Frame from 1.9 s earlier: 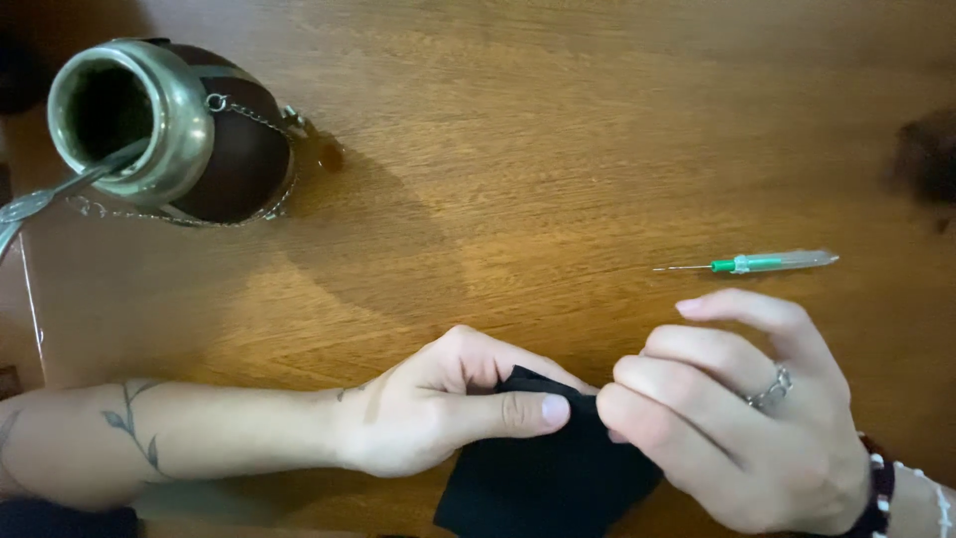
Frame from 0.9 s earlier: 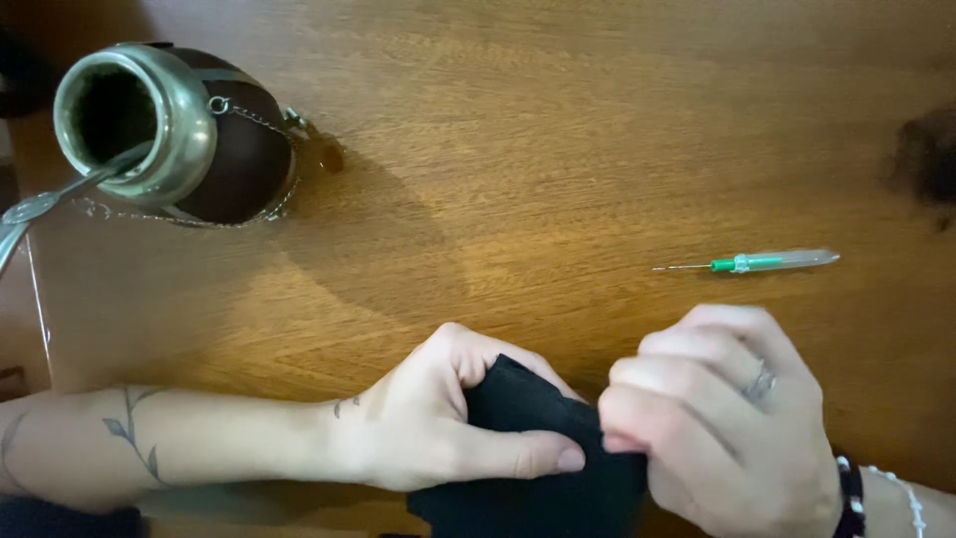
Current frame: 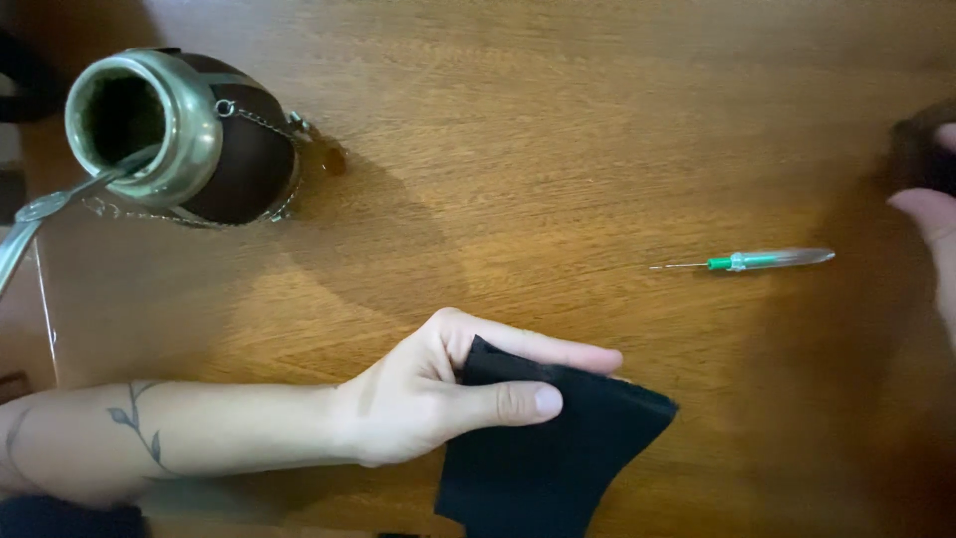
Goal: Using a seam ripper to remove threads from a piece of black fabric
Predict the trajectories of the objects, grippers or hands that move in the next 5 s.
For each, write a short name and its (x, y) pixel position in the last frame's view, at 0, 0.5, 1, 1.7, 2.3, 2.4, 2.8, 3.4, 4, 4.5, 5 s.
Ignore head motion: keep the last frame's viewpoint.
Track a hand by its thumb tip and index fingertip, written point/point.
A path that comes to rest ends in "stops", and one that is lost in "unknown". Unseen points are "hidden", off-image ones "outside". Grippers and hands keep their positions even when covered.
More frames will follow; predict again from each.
piece of black fabric: (545, 444) (535, 458) (533, 451) (517, 438) (528, 450) (529, 453) (535, 463) (550, 433) (555, 430) (551, 439) (548, 437)
green seam ripper with clear cap: (739, 262) (739, 262) (739, 262) (739, 262) (739, 262) (739, 262) (739, 262) (739, 262) (690, 358) (664, 363) (655, 346)
left hand: (554, 406)/(611, 362) (559, 405)/(598, 306) (553, 407)/(596, 313) (549, 386)/(583, 403) (549, 421)/(569, 414) (549, 419)/(572, 413) (554, 422)/(564, 422) (547, 386)/(605, 393) (543, 386)/(612, 386) (546, 392)/(587, 422) (544, 388)/(605, 389)
right hand: (892, 204)/(935, 137) (615, 386)/(616, 390) (765, 347)/(731, 352) (576, 372)/(565, 359) (576, 381)/(569, 379) (577, 376)/(571, 379) (603, 351)/(582, 380) (750, 270)/(764, 216) (697, 366)/(644, 381) (684, 355)/(619, 373) (674, 365)/(633, 388)

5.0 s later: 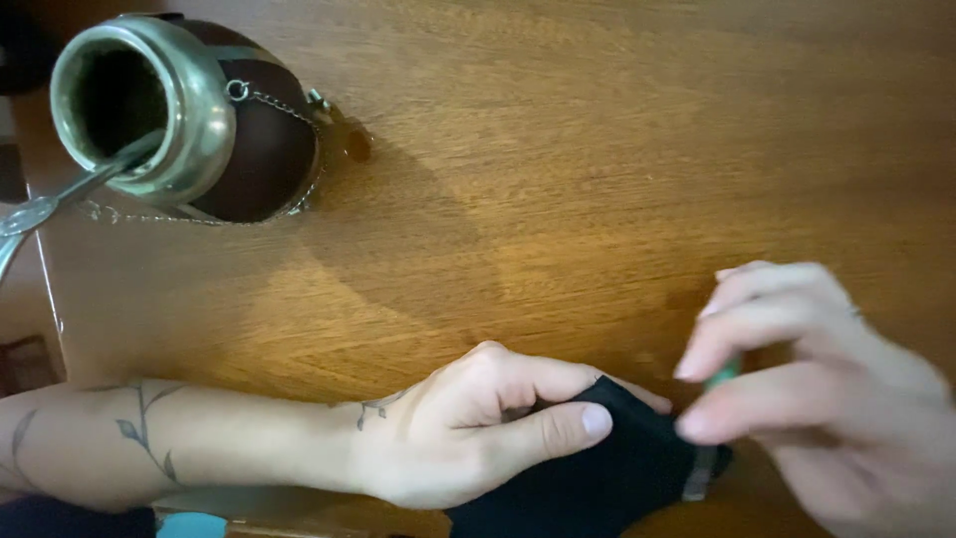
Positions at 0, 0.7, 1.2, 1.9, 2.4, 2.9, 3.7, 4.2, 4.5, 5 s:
piece of black fabric: (600, 471) (574, 535) (599, 537) (600, 524) (589, 530) (590, 505) (647, 498) (616, 512) (600, 527) outside
green seam ripper with clear cap: (724, 374) (722, 520) outside (814, 537) (819, 531) (797, 468) hidden hidden (721, 470) (705, 443)
left hand: (601, 420)/(661, 415) (604, 498)/(628, 444) (615, 507)/(640, 474) (606, 464)/(597, 456) (609, 484)/(652, 448) (601, 425)/(659, 370) (570, 518)/(564, 518) (571, 515)/(532, 518) (568, 516)/(546, 508) (568, 520)/(551, 514)
right hand: (747, 398)/(693, 417) (663, 485)/(595, 472) outside outside (670, 503)/(678, 438) (646, 497)/(684, 460) outside/(674, 489) (702, 531)/(647, 483) (683, 452)/(662, 479) (695, 446)/(650, 471)

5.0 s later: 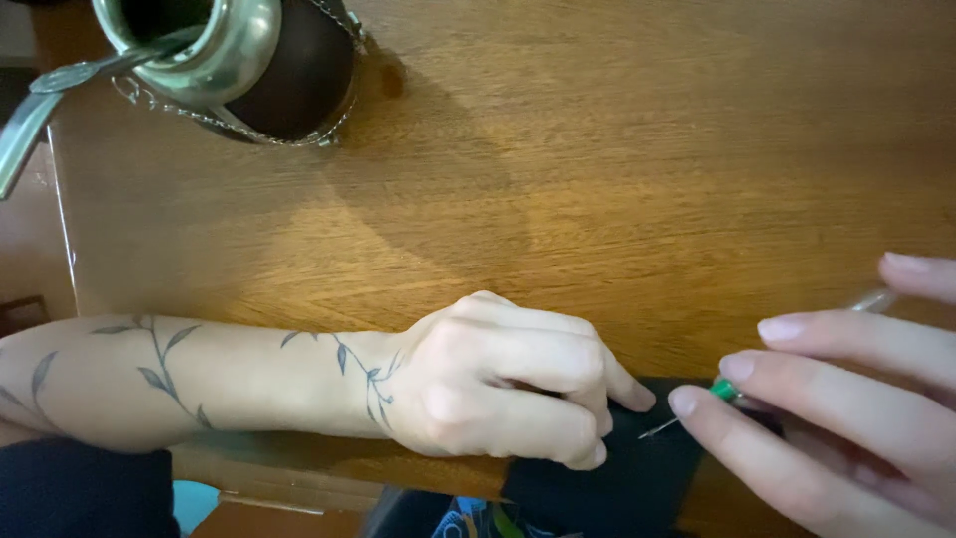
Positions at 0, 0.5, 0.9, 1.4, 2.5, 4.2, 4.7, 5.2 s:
piece of black fabric: (627, 463) (617, 462) (618, 458) (618, 458) (596, 477) (628, 465) (639, 473) (647, 510)
green seam ripper with clear cap: (738, 383) (708, 399) (765, 379) (724, 392) (770, 435) (785, 371) hidden hidden
left hand: (602, 441)/(580, 442) (601, 440)/(580, 443) (599, 439)/(573, 446) (601, 434)/(580, 449) (600, 417)/(587, 432) (622, 385)/(665, 378) (645, 431)/(658, 403) (643, 464)/(659, 459)
right hand: (725, 388)/(679, 410) (700, 400)/(661, 428) (729, 400)/(718, 425) (741, 399)/(668, 422) (652, 453)/(646, 379) (760, 392)/(732, 402) unknown

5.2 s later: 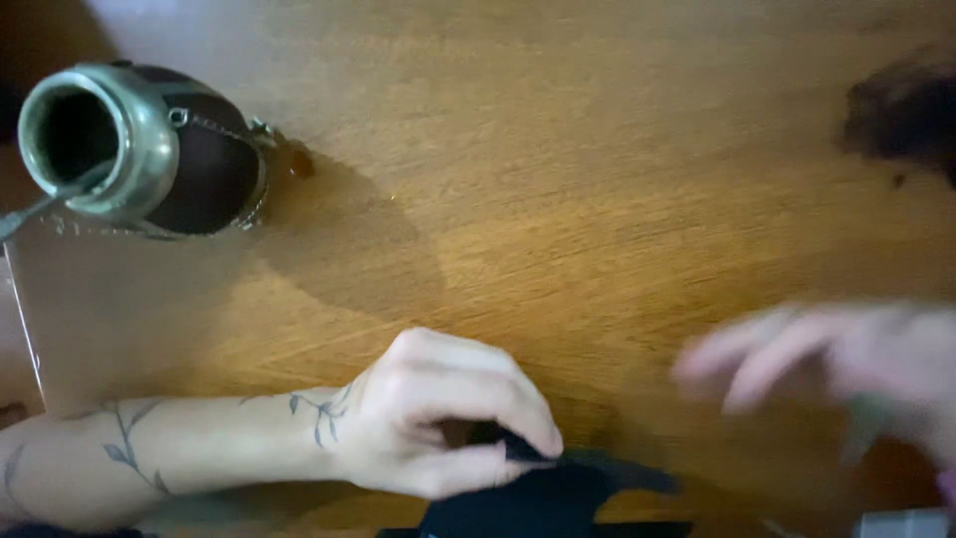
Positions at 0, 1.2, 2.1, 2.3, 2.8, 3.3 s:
piece of black fabric: (538, 496) (513, 495) (502, 451) (500, 464) (511, 463) (518, 449)
green seam ripper with clear cap: hidden hidden (678, 412) (630, 426) hidden hidden
left hand: (529, 457)/(550, 451) (479, 466)/(500, 469) (501, 411)/(484, 407) (516, 401)/(494, 409) (513, 414)/(497, 399) (504, 390)/(480, 416)

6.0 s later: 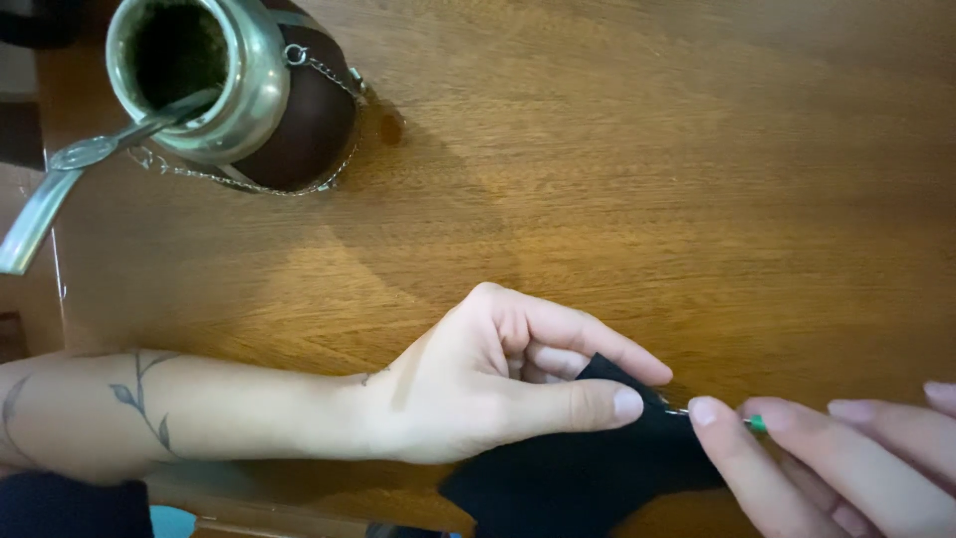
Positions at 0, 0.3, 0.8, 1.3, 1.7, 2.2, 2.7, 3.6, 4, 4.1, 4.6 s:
piece of black fabric: (590, 460) (588, 463) (599, 475) (596, 474) (592, 475) (588, 480) (584, 473) (585, 455) stops
green seam ripper with clear cap: (765, 426) (715, 381) (736, 392) (744, 416) (737, 422) (716, 394) (788, 448) (753, 447) stops
left hand: (630, 407)/(667, 379) (631, 417)/(671, 384) (628, 423)/(659, 378) (628, 414)/(659, 402) (627, 413)/(661, 401) (626, 421)/(660, 403) (622, 435)/(652, 400) (625, 421)/(655, 377) (622, 425)/(655, 385) stops
right hand: (746, 443)/(706, 431) (733, 364)/(675, 394) (729, 387)/(717, 406) (738, 413)/(689, 424) (777, 454)/(681, 430) (726, 392)/(668, 416) (742, 461)/(707, 433) (731, 421)/(716, 419) (724, 417)/(718, 415) (735, 420)/(726, 417) (733, 428)/(723, 423)

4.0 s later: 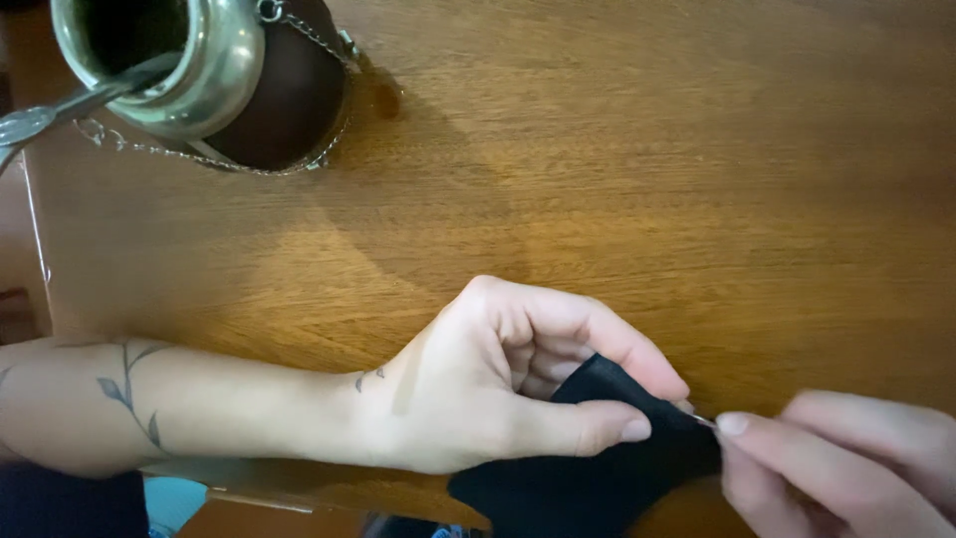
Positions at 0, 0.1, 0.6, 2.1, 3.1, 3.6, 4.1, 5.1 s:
piece of black fabric: (590, 466) (594, 467) (592, 467) (580, 482) (576, 505) (587, 496) (574, 503) (593, 528)
green seam ripper with clear cap: (777, 453) (784, 455) (777, 455) (741, 465) (776, 455) (954, 404) (758, 480) (727, 505)
left hand: (637, 435)/(673, 390) (639, 434)/(676, 391) (639, 431)/(677, 394) (641, 449)/(679, 413) (624, 441)/(641, 458) (617, 439)/(618, 419) (605, 441)/(613, 465) (625, 486)/(602, 464)
right hand: (742, 419)/(737, 417) (755, 422)/(746, 420) (751, 429)/(742, 426) (699, 424)/(693, 432) (656, 449)/(654, 431) (853, 380)/(805, 376) (684, 436)/(651, 417) (702, 450)/(660, 439)

